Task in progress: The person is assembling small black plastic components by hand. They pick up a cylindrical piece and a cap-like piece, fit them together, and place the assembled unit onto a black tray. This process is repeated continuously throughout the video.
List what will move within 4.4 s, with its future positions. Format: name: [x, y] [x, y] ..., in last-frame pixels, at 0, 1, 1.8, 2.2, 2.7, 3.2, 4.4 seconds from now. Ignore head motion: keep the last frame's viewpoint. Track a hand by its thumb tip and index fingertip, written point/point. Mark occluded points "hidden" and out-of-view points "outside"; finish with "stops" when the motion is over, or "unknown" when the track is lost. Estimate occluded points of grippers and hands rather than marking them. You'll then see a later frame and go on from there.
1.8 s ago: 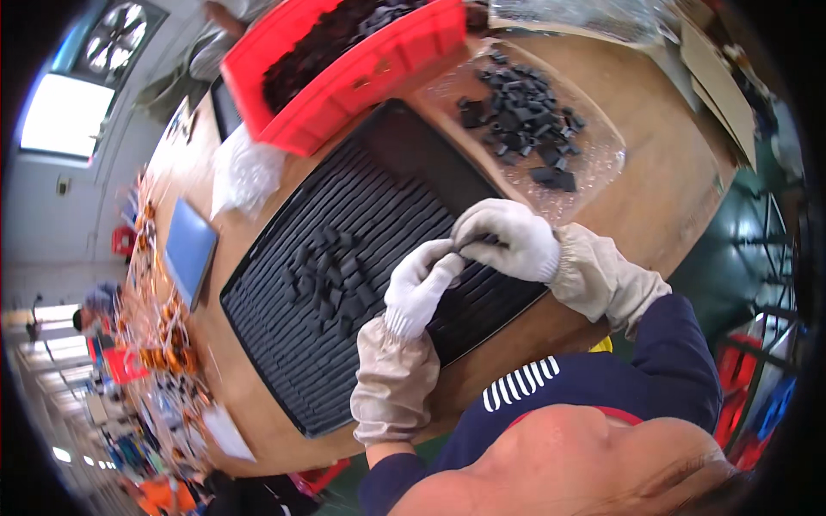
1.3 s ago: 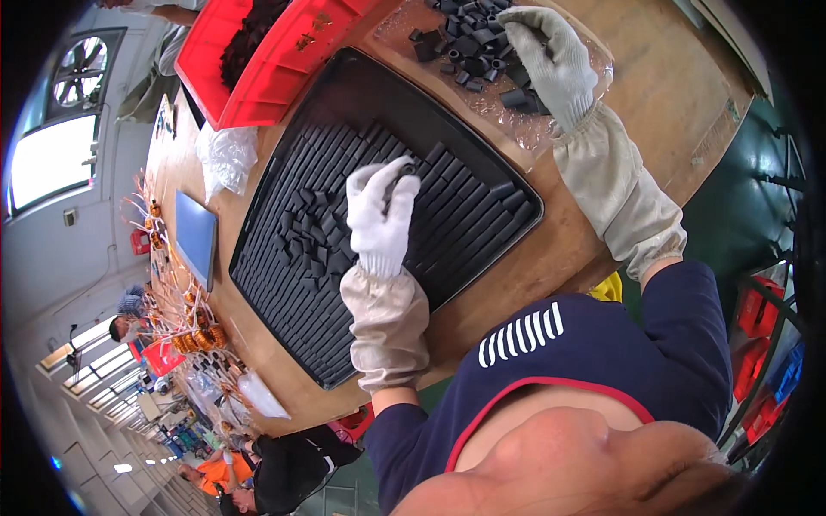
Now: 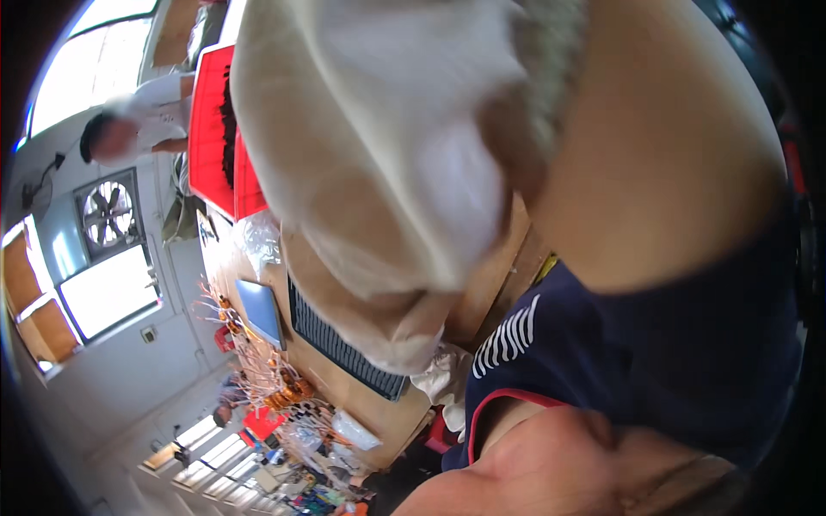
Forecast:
left hand: [416, 288]/[402, 276] [439, 268]/[388, 269] [442, 264]/[388, 269] [441, 264]/[390, 269] [432, 283]/[395, 273] [364, 254]/[316, 256] [296, 248]/[298, 231]
right hand: [437, 446]/[431, 441] [498, 249]/[494, 247] [480, 241]/[474, 239] [480, 247]/[473, 244] [497, 334]/[484, 328] [446, 146]/[437, 154] [416, 39]/[404, 36]

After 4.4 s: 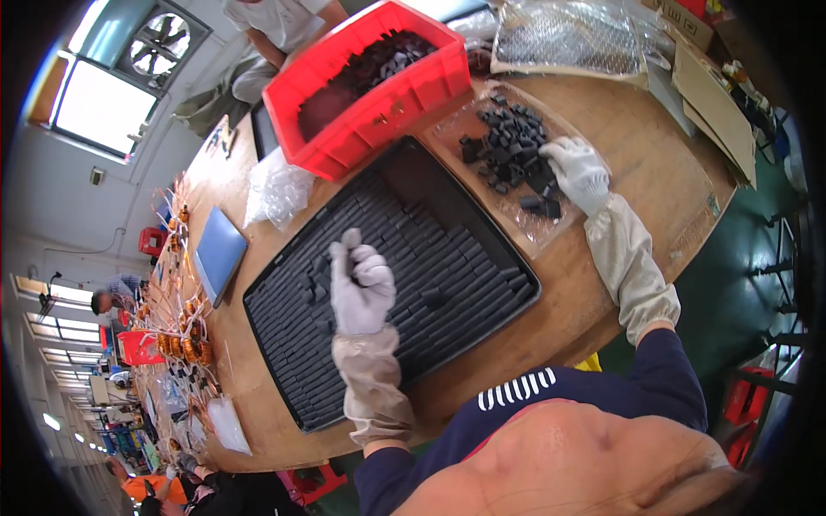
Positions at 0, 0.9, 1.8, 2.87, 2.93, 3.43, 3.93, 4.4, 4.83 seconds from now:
black plastic sleeve piece: hidden hidden hidden [486, 210] [490, 209] [473, 220] [448, 209] [454, 209] [476, 213]
left hand: [331, 247]/[349, 235] [412, 230]/[444, 222] [472, 230]/[479, 221] [474, 231]/[476, 226] [475, 231]/[477, 226] [471, 228]/[476, 221] [446, 219]/[455, 215] [451, 219]/[459, 214] [463, 231]/[468, 221]
right hand: [554, 161]/[548, 151] [539, 140]/[537, 131] [495, 241]/[478, 232] [504, 212]/[489, 199] [506, 211]/[493, 195] [498, 183]/[489, 173] unknown

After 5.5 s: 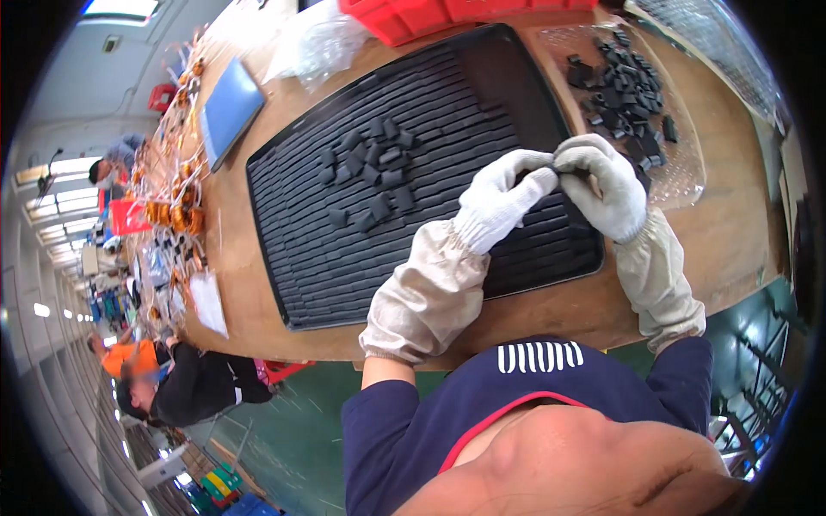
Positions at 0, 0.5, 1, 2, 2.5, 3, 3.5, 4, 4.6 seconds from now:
black plastic sleeve piece: [556, 169] [565, 138] hidden hidden hidden hidden hidden hidden hidden
black plastic sleeve piece: hidden hidden hidden [541, 159] [556, 166] [552, 163] [554, 164] [551, 164] [542, 155]
left hand: [551, 176]/[551, 167] [501, 137]/[513, 127] [495, 135]/[525, 136] [519, 146]/[548, 156] [550, 172]/[559, 169] [539, 162]/[544, 169] [541, 166]/[548, 165] [545, 172]/[544, 164] [539, 166]/[537, 155]
right hand: [569, 175]/[563, 161] [577, 148]/[575, 127] [532, 201]/[529, 170] [562, 168]/[554, 158] [572, 167]/[560, 160] [650, 123]/[648, 105] [656, 124]/[653, 103] [571, 161]/[568, 150] [559, 172]/[557, 159]

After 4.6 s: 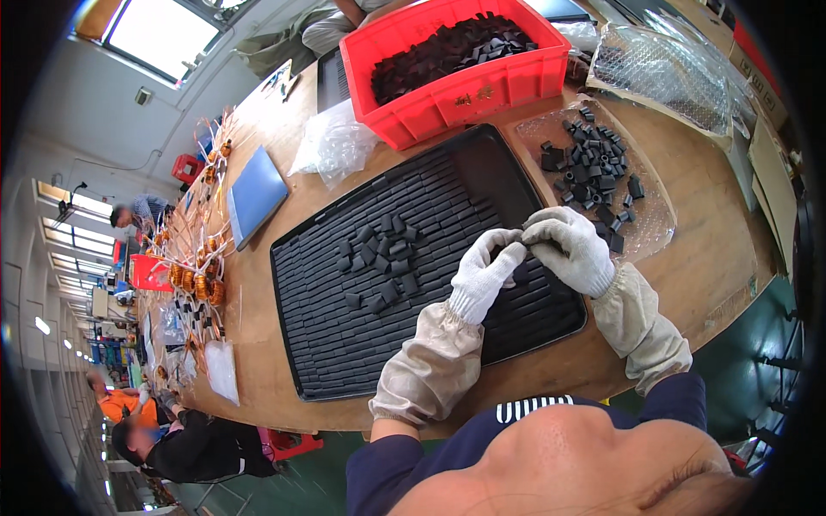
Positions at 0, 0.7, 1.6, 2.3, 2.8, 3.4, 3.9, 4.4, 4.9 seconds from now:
black plastic sleeve piece: [521, 237] [549, 214] hidden hidden hidden hidden hidden hidden hidden
black plastic sleeve piece: hidden hidden hidden [554, 240] [565, 254] [566, 255] [564, 262] [554, 240] [556, 240]
left hand: [520, 246]/[519, 238] [500, 235]/[504, 230] [524, 258]/[521, 239] [548, 257]/[557, 250] [563, 274]/[564, 252] [559, 271]/[561, 253] [560, 279]/[564, 258] [556, 255]/[556, 237] [549, 262]/[547, 245]
right hand: [536, 249]/[533, 239] [554, 222]/[551, 204] [567, 285]/[566, 272] [569, 248]/[561, 239] [621, 187]/[614, 170] [638, 173]/[637, 159] [646, 196]/[644, 179] [638, 200]/[634, 182] [571, 235]/[567, 225]

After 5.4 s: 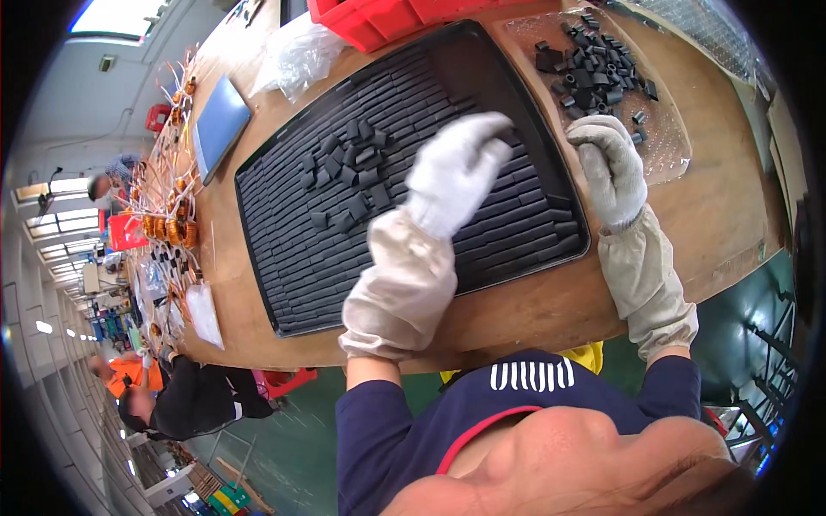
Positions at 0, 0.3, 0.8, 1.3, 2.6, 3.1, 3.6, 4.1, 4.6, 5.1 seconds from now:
black plastic sleeve piece: hidden hidden hidden hidden hidden [508, 161] [513, 165] [520, 177] stops
left hand: [500, 144]/[499, 119] [443, 93]/[440, 82] [443, 94]/[463, 83] [349, 198]/[330, 179] [501, 155]/[497, 147] [509, 173]/[504, 161] [508, 182]/[504, 161] [516, 195]/[512, 179] [512, 188]/[510, 179] [516, 187]/[509, 176]
right hand: [580, 144]/[570, 137] [582, 132]/[578, 122] [603, 112]/[601, 104] [625, 99]/[622, 76] [621, 85]/[612, 69] [528, 166]/[515, 157] [531, 165]/[522, 152] [536, 166]/[536, 156] [533, 172]/[526, 161] [535, 179]/[521, 163]

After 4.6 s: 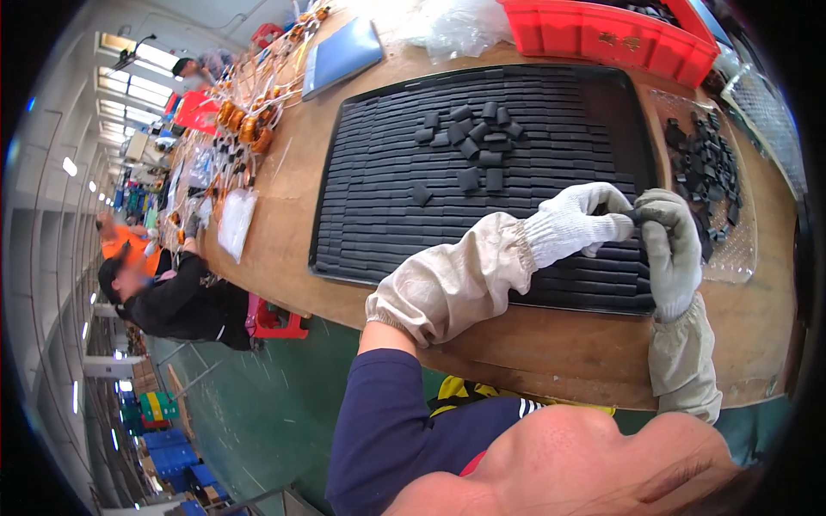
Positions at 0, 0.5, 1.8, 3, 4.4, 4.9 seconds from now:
black plastic sleeve piece: [634, 217] [636, 218] [583, 206] hidden hidden hidden
left hand: [632, 227]/[627, 220] [633, 228]/[625, 218] [566, 131]/[624, 186] [605, 211]/[611, 212] [602, 152]/[605, 136] [574, 99]/[581, 93]
right hand: [649, 223]/[650, 210] [644, 231]/[644, 210] [608, 207]/[602, 190] [732, 198]/[735, 186] [669, 197]/[668, 180] [694, 193]/[692, 175]

